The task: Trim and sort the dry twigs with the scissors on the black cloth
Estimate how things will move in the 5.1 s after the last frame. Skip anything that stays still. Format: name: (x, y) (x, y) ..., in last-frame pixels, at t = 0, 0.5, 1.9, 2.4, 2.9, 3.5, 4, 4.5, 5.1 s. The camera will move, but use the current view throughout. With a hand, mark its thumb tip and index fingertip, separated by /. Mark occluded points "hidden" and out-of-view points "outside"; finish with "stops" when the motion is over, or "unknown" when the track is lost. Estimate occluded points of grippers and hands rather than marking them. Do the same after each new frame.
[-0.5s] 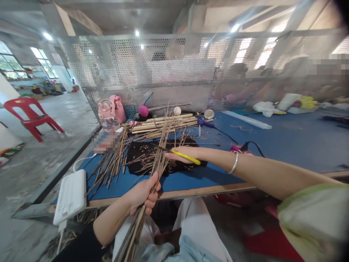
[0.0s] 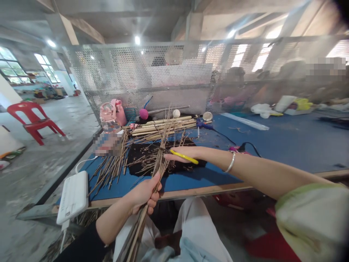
bundle of dry twigs: (152, 185) (150, 191) (145, 201) (135, 194) (136, 154) (151, 157) stops
red and yellow handled scissors: (179, 156) (182, 157) (183, 157) (224, 172) (225, 170) (226, 166) stops
handful of thin twig tips: hidden hidden hidden (173, 148) (173, 148) (173, 148) (174, 136) (182, 134) (195, 115)
left hand: (159, 172)/(158, 190) (160, 174)/(158, 193) (162, 174)/(157, 193) (157, 173)/(144, 183) (138, 133)/(137, 137) (150, 136)/(148, 140) stops
right hand: (165, 159)/(176, 162) (166, 162)/(177, 163) (168, 161)/(179, 163) (221, 183)/(215, 172) (215, 161)/(208, 154) (167, 136)/(179, 129) (172, 143)/(177, 128) (181, 141)/(184, 127) (198, 121)/(193, 118)

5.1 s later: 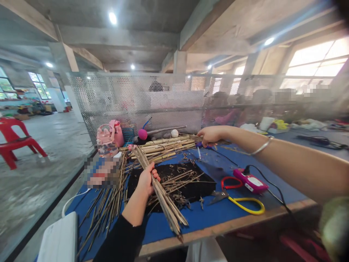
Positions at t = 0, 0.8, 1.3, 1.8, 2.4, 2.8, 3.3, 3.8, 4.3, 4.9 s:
bundle of dry twigs: (156, 186) (150, 151) (150, 141) (162, 141) (152, 141) (156, 140) (160, 166) (156, 169) (163, 186) (159, 185)
left hand: (154, 161)/(153, 167) (152, 138)/(154, 137) (157, 135)/(154, 129) (171, 149)/(169, 149) (166, 162)/(163, 158) (165, 151)/(162, 149) (171, 175)/(166, 177) (166, 174)/(164, 180) (176, 193)/(173, 197) (172, 188)/(170, 195)
right hand: (203, 145)/(197, 141) (171, 167)/(161, 149) (177, 155)/(173, 150) (161, 167)/(157, 161) (173, 148)/(171, 151) (169, 154)/(164, 153) (164, 152)/(168, 160) (174, 150)/(176, 161) (167, 160)/(169, 167) (164, 168)/(172, 173)

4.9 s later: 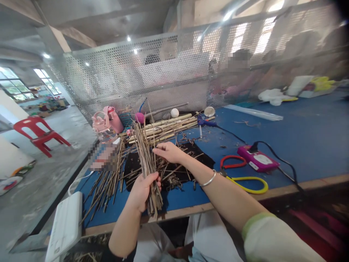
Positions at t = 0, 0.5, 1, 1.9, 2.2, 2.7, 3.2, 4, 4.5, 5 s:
bundle of dry twigs: (147, 169) (147, 169) (146, 170) (154, 167) (154, 168) (155, 165) (151, 166) (124, 140) (133, 148) (133, 149)
left hand: (160, 171)/(159, 178) (159, 172)/(160, 179) (159, 173)/(158, 178) (165, 177)/(162, 181) (166, 178)/(162, 179) (166, 177)/(163, 178) (163, 175)/(160, 177) (134, 143)/(132, 143) (142, 151)/(143, 155) (141, 152)/(141, 156)
right hand: (152, 152)/(161, 156) (153, 152)/(157, 159) (157, 148)/(164, 153) (157, 148)/(154, 142) (158, 149)/(156, 145) (159, 148)/(157, 145) (163, 144)/(162, 141) (172, 161)/(170, 162) (168, 152)/(165, 155) (164, 160)/(157, 159)

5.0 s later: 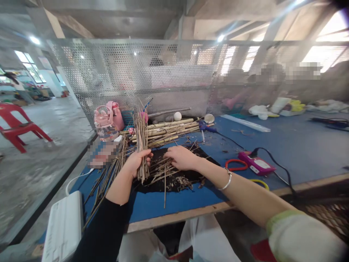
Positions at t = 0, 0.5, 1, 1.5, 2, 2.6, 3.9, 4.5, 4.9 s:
bundle of dry twigs: (142, 147) (144, 148) (149, 149) (146, 145) (150, 147) (140, 142) (134, 141) (152, 143) (139, 136)
left hand: (150, 150)/(151, 155) (153, 151)/(153, 155) (155, 152)/(158, 157) (156, 153)/(154, 151) (158, 152)/(157, 156) (149, 148)/(148, 150) (143, 145)/(142, 145) (164, 155)/(160, 154) (153, 141)/(149, 145)
right hand: (172, 160)/(165, 159) (177, 148)/(173, 150) (169, 149)/(165, 150) (168, 140)/(165, 131) (177, 138)/(178, 146) (175, 174)/(167, 173) (180, 163)/(176, 163) (173, 143)/(165, 144) (170, 144)/(170, 152)

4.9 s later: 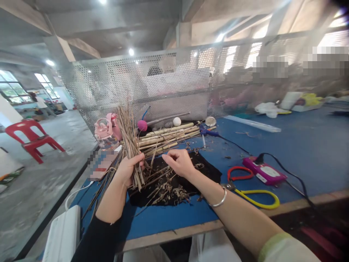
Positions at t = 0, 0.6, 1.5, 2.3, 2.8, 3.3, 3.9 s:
bundle of dry twigs: (131, 149) (129, 155) (145, 161) (161, 166) (153, 164) (155, 166) (151, 164)
red and yellow handled scissors: (244, 187) (244, 187) (244, 187) (244, 187) (241, 187) (240, 187) (214, 175)
left hand: (145, 154)/(143, 157) (147, 154)/(146, 161) (161, 168)/(158, 168) (171, 179)/(170, 178) (162, 173)/(164, 175) (164, 175)/(165, 173) (157, 174)/(159, 176)
right hand: (163, 155)/(165, 163) (158, 159)/(161, 171) (164, 166)/(168, 172) (168, 140)/(170, 139) (264, 195)/(236, 179) (253, 190)/(226, 173) (202, 173)/(190, 161)

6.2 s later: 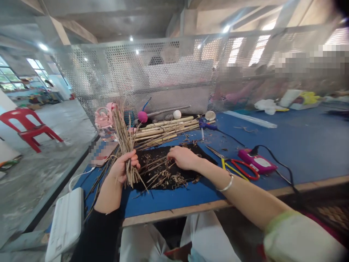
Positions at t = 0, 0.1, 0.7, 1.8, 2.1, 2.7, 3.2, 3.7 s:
bundle of dry twigs: (126, 148) (123, 147) (121, 150) (155, 139) (136, 141) (140, 145) (153, 150) (141, 158)
left hand: (135, 152)/(133, 154) (131, 151)/(130, 152) (130, 152)/(129, 153) (152, 161)/(152, 159) (144, 158)/(140, 159) (142, 162)/(139, 158) (160, 165)/(156, 164) (154, 173)/(149, 169)
right hand: (174, 161)/(168, 163) (159, 175)/(153, 175) (166, 158)/(164, 158) (175, 133)/(171, 134) (181, 144)/(174, 142) (185, 142)/(181, 142) (186, 131)/(181, 130) (183, 139)/(180, 130)

